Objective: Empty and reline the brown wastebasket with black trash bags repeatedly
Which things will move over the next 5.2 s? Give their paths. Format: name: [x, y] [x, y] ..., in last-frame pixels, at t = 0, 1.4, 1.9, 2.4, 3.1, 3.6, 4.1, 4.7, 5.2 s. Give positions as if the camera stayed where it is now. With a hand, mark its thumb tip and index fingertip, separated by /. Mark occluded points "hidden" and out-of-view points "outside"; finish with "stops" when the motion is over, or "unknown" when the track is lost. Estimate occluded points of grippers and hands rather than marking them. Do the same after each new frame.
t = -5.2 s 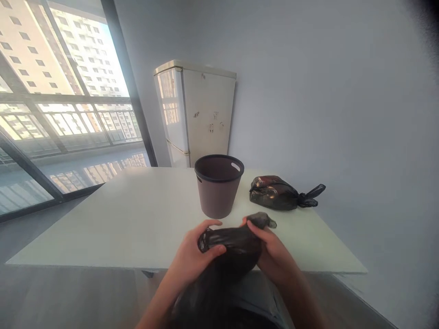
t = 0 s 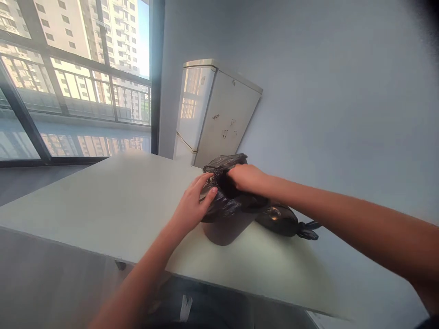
brown wastebasket: [225, 218] [229, 216] [226, 216] [225, 215] [225, 189] stops
black trash bag: [230, 190] [233, 198] hidden hidden [219, 178] [225, 171] stops
black trash bag: [280, 219] [280, 219] [280, 219] [280, 219] [280, 219] [280, 219] [276, 215] [267, 233] [269, 233]
left hand: [216, 189]/[214, 175] [200, 207]/[200, 193] [208, 221]/[203, 196] [207, 220]/[205, 197] [193, 202]/[192, 199] [202, 213]/[204, 211] [205, 216]/[212, 211] [244, 232]/[249, 236] [230, 219]/[236, 224]

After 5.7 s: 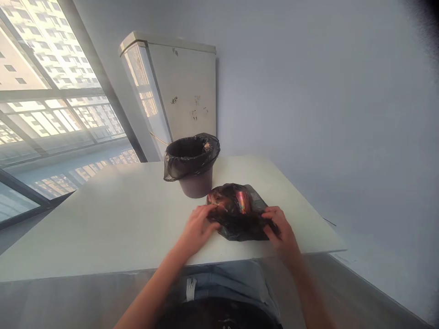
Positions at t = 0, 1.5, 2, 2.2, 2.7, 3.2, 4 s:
brown wastebasket: [194, 175] [225, 166] [234, 163] stops
black trash bag: [191, 157] [225, 149] [233, 149] stops
black trash bag: [240, 214] [236, 223] [188, 211] [180, 200] [180, 180] [183, 176] [183, 180]
left hand: [213, 219]/[215, 208] [209, 156]/[210, 156] [179, 163]/[185, 167] [161, 169]/[167, 175] [172, 183]/[176, 177] [165, 180]/[172, 176] [163, 178]/[163, 174]
right hand: [267, 222]/[264, 221] [274, 237]/[270, 242] [211, 225]/[210, 224] [203, 202]/[203, 202] [203, 190]/[198, 184] [204, 182]/[201, 180] [188, 201]/[188, 197]

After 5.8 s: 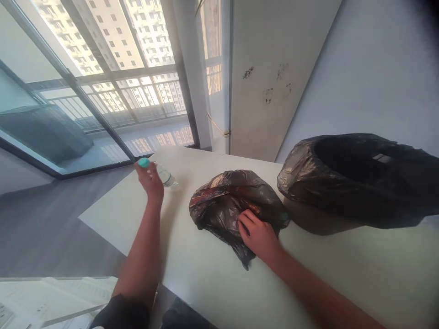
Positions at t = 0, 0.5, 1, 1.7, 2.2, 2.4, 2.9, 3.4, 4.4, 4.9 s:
black trash bag: [235, 208] [236, 208] [235, 205] [239, 196] [239, 206] [239, 209] [245, 214] [248, 219] [231, 216] [243, 215]
orange soda can: hidden hidden [256, 208] [246, 218] [192, 170] [190, 178] [192, 181] stops
orange soda can: hidden hidden hidden hidden hidden hidden hidden [240, 222] [200, 233] [183, 213]
right hand: [242, 221]/[239, 222] [242, 221]/[238, 218] [251, 210]/[256, 204] [248, 229]/[256, 208] [234, 226]/[236, 227] [239, 222]/[245, 231] [241, 221]/[245, 226] [237, 228]/[237, 212] [223, 254]/[221, 227] [253, 215]/[248, 212]

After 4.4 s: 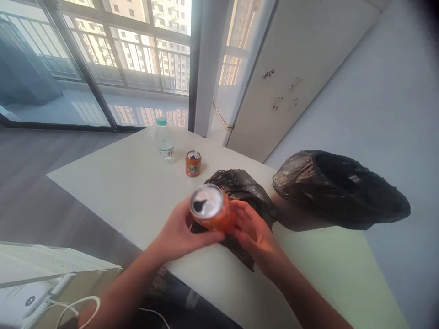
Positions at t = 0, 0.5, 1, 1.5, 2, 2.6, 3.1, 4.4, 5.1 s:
black trash bag: [244, 199] [237, 204] [236, 196] [242, 228] [245, 282] [227, 271] [245, 294] [223, 294] [247, 262]
orange soda can: [213, 209] [181, 192] stops
clear plastic bottle with teal cap: hidden hidden hidden hidden [284, 234] [101, 166] hidden [141, 162] [141, 162]
left hand: [224, 231]/[218, 198] [190, 199]/[180, 185] [240, 235]/[249, 227] [237, 227]/[240, 219] [279, 253]/[276, 218] [144, 183]/[110, 161] unknown
right hand: [235, 229]/[229, 207] [247, 205]/[242, 202] [258, 204]/[252, 199] [258, 217]/[261, 208] [293, 257]/[304, 206] [248, 260]/[250, 261] [269, 286]/[262, 286] [246, 257]/[243, 255] [278, 325]/[260, 320]

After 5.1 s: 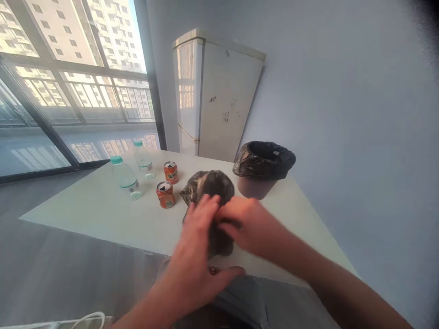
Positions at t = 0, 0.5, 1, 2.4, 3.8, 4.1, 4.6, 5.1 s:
black trash bag: [208, 199] [233, 230] [222, 229] [227, 233] [239, 236] [231, 233] [236, 232] [234, 236]
left hand: [226, 254]/[214, 207] [195, 233]/[210, 221] [230, 240]/[235, 214] [262, 251]/[258, 223] [222, 217]/[224, 203] [222, 224]/[231, 213] [229, 251]/[233, 230] [216, 255]/[223, 242]
right hand: [229, 223]/[221, 225] [324, 224]/[322, 223] [281, 224]/[281, 229] [290, 225]/[285, 223] [223, 233]/[227, 212] [241, 232]/[240, 213] [250, 236]/[248, 220] [251, 276]/[248, 249]

